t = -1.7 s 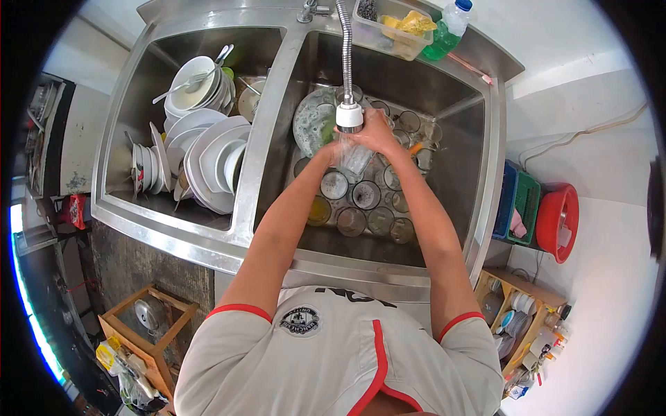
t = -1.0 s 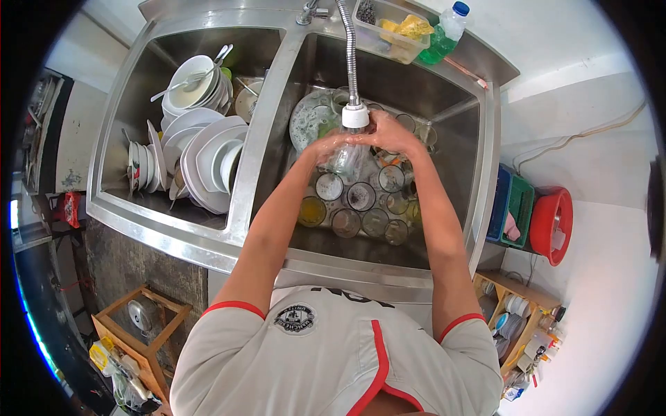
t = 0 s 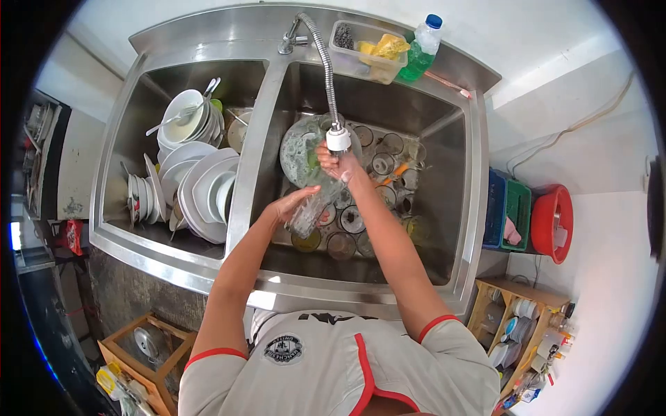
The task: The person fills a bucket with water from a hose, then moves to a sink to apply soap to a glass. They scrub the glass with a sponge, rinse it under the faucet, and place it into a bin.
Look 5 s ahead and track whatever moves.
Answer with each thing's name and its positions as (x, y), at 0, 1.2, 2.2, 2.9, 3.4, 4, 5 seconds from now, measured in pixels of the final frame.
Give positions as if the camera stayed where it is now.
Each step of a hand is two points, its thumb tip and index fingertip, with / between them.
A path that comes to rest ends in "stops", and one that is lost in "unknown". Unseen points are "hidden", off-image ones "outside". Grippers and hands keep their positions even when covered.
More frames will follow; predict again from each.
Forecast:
tall clear drinking glass: (313, 207) (344, 190) (352, 183) (347, 202) (343, 176) (344, 200) (341, 190)
left hand: (318, 186)/(327, 203) (353, 206)/(350, 175) (358, 206)/(344, 163) (347, 173)/(360, 182) (333, 150)/(351, 156) (359, 216)/(346, 185) (358, 209)/(353, 183)
right hand: (331, 136)/(326, 146) (331, 156)/(333, 145) (332, 154)/(335, 142) (331, 153)/(334, 143) (331, 154)/(332, 146) (349, 135)/(333, 144) (334, 151)/(335, 140)

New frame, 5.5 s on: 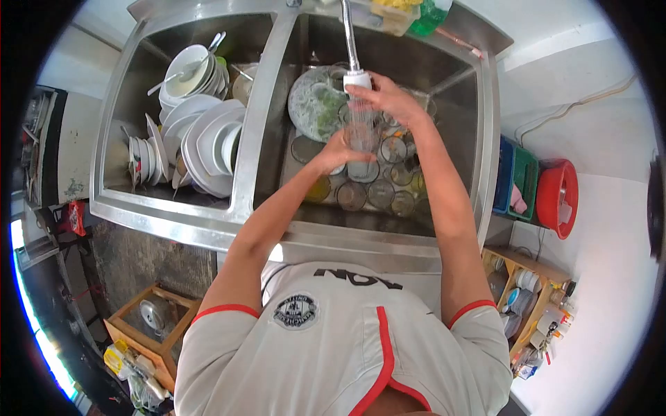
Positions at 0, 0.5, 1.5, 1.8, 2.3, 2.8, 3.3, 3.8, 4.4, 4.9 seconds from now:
tall clear drinking glass: (360, 146) (358, 145) (336, 146) (328, 160) (349, 159) (368, 138) (336, 137) (338, 138) (319, 138) (320, 138)
flexible faucet with white spray head: (357, 81) (359, 81) (359, 85) (354, 85) (354, 86) (357, 85) (353, 86) (347, 85) (345, 88) (336, 86)
left hand: (371, 156)/(367, 128) (368, 145)/(365, 133) (339, 116)/(349, 133) (335, 129)/(338, 144) (364, 162)/(358, 154) (376, 164)/(375, 129) (353, 161)/(341, 122) (350, 163)/(337, 128) (348, 160)/(326, 126) (353, 149)/(323, 117)
right hand: (348, 88)/(348, 83) (350, 87)/(350, 83) (371, 76)/(345, 86) (355, 84)/(338, 87) (365, 75)/(340, 89) (347, 96)/(345, 99) (375, 76)/(344, 82) (351, 81)/(335, 88) (359, 80)/(332, 91) (353, 93)/(327, 98)

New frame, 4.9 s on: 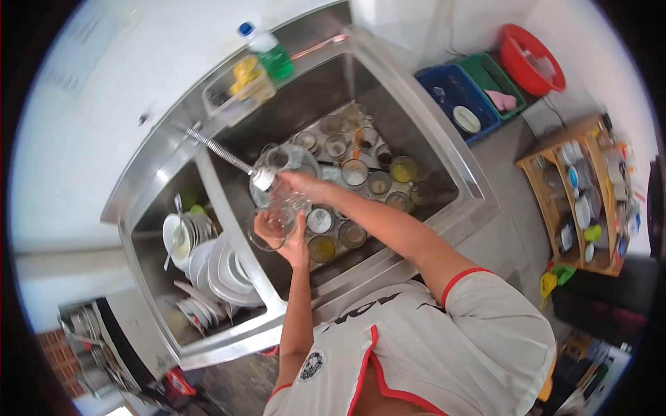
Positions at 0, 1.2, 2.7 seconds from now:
tall clear drinking glass: (274, 227) (352, 206) (475, 66)
left hand: (302, 214)/(264, 212) (328, 204)/(353, 192) (424, 177)/(419, 180)
right hand: (280, 169)/(270, 186) (357, 217)/(355, 188) (469, 67)/(475, 62)

